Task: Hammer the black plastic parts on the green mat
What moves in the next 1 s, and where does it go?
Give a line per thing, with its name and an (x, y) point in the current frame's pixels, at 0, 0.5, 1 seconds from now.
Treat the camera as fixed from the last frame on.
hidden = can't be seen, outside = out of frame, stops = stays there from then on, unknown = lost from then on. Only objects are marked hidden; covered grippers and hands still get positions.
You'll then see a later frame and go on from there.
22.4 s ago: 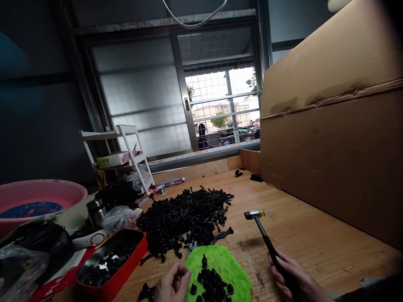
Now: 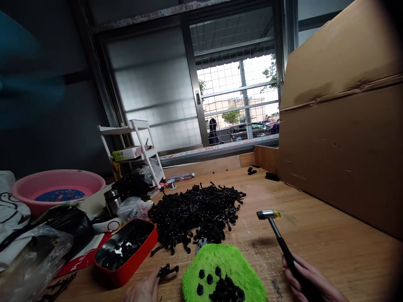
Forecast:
elongated black plastic part: hidden (166, 274) (180, 270)

